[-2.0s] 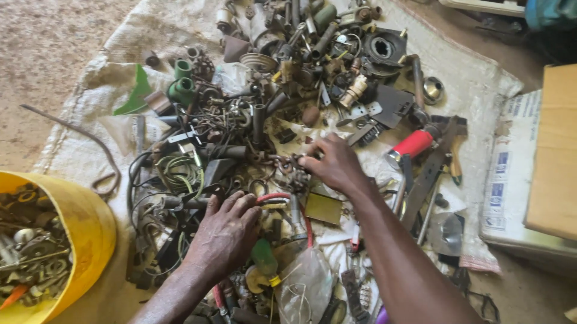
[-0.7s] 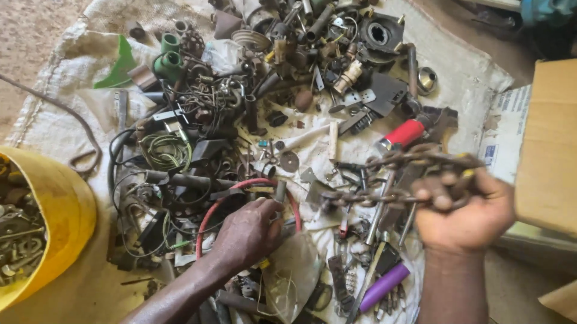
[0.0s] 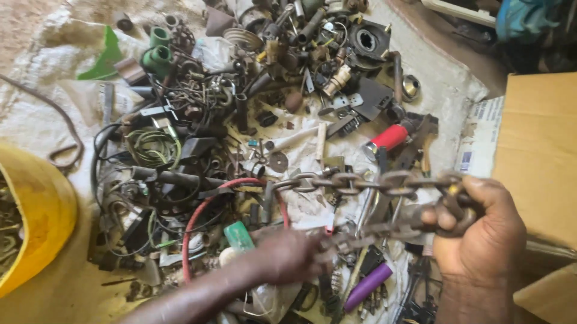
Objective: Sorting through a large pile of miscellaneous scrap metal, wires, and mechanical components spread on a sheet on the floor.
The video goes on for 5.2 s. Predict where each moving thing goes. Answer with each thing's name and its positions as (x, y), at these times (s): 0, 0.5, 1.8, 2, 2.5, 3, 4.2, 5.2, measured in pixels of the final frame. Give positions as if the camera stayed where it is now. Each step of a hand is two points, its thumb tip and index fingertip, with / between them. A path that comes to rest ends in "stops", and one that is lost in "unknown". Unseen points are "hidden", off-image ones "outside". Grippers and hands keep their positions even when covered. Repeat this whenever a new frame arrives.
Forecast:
heavy rusty chain: (406, 198) (471, 188) (402, 164) stops
square brass-coloured metal plate: (334, 167) (334, 167) (334, 167) (334, 167) (323, 133) (263, 172) (253, 194) (97, 146)
small dark metal part: hidden (374, 178) (374, 178) (374, 178) (337, 135) (272, 172) outside hidden
left hand: (327, 262)/(326, 258) (313, 292)/(303, 298) (304, 254)/(306, 258) (304, 257)/(303, 260) (288, 244)/(289, 250) (273, 193)/(270, 178) (245, 209)/(241, 184) outside
right hand: (475, 183)/(463, 190) (511, 176)/(515, 179) (399, 286)/(401, 292) (400, 290)/(399, 291) (320, 149)/(315, 120) (282, 195)/(291, 158) outside (67, 151)/(77, 143)

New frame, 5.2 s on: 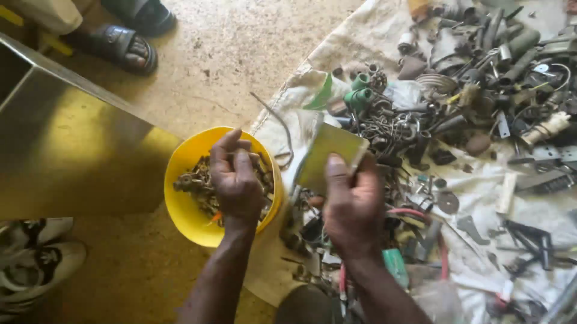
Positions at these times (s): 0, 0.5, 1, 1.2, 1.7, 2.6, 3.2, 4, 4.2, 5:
square brass-coloured metal plate: (330, 159) (248, 176) stops
small teal component: (430, 175) (430, 175) (430, 175) (430, 175) (431, 175) (426, 177) (466, 186) (246, 162) (240, 168) hidden
curved red hose: (404, 212) (404, 212) (404, 212) (404, 212) (404, 212) (404, 212) (404, 212) (404, 212) (404, 212) (422, 217)
left hand: (240, 153)/(238, 132) (221, 167)/(191, 180) (239, 168)/(228, 186) (347, 186)/(328, 181) (427, 254)/(413, 258) (414, 241)/(413, 251) (406, 242)/(403, 253) (402, 241)/(398, 248) (413, 232)/(409, 241) (417, 216)/(417, 213)
right hand: (339, 161)/(335, 156) (292, 203)/(296, 198) (472, 191)/(462, 186) (491, 171)/(488, 160) (440, 183)/(432, 178) (435, 180)/(431, 178) (474, 186)/(471, 184) (262, 158)/(244, 145) (322, 152)/(308, 139) (433, 208)/(433, 204)

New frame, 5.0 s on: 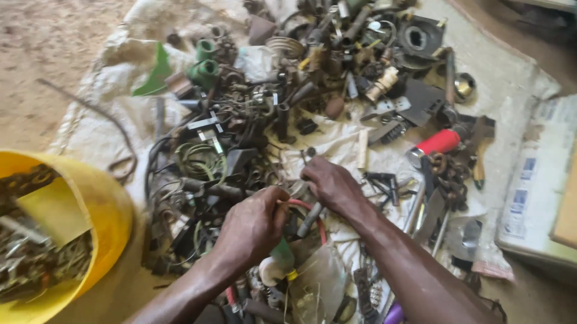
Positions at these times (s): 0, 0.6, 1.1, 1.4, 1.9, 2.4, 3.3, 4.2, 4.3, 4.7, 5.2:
curved red hose: (293, 202) (283, 203) (274, 205) stops
left hand: (284, 207)/(286, 201) (284, 225)/(286, 237) (290, 215)/(298, 225) (267, 199)/(285, 202) (277, 233)/(289, 237) (272, 225)/(284, 230) (270, 215)/(288, 224) (271, 213)/(287, 223) (267, 214)/(285, 223) (253, 195)/(281, 198) outside/(28, 179)
right hand: (307, 184)/(306, 180) (335, 166)/(325, 170) (329, 178)/(323, 183) (300, 186)/(298, 171) (301, 176)/(286, 169) (279, 186)/(283, 185) (304, 111)/(314, 101) (308, 108)/(307, 104) (310, 111)/(309, 103) (279, 186)/(282, 178) (300, 192)/(301, 203)

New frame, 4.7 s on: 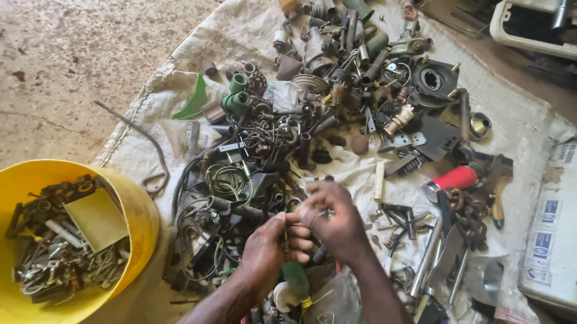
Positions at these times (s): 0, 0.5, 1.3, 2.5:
tangle of green and black wires: (228, 183) (228, 183) (233, 179) (252, 200)
rusty threaded bolt: hidden hidden (289, 151) (314, 185)
left hand: (277, 215)/(303, 219) (68, 169)/(98, 183) (236, 181)/(237, 170) (315, 263)/(308, 258)
right hand: (304, 208)/(306, 201) (322, 215)/(322, 226) (299, 157)/(297, 155) (319, 204)/(318, 193)

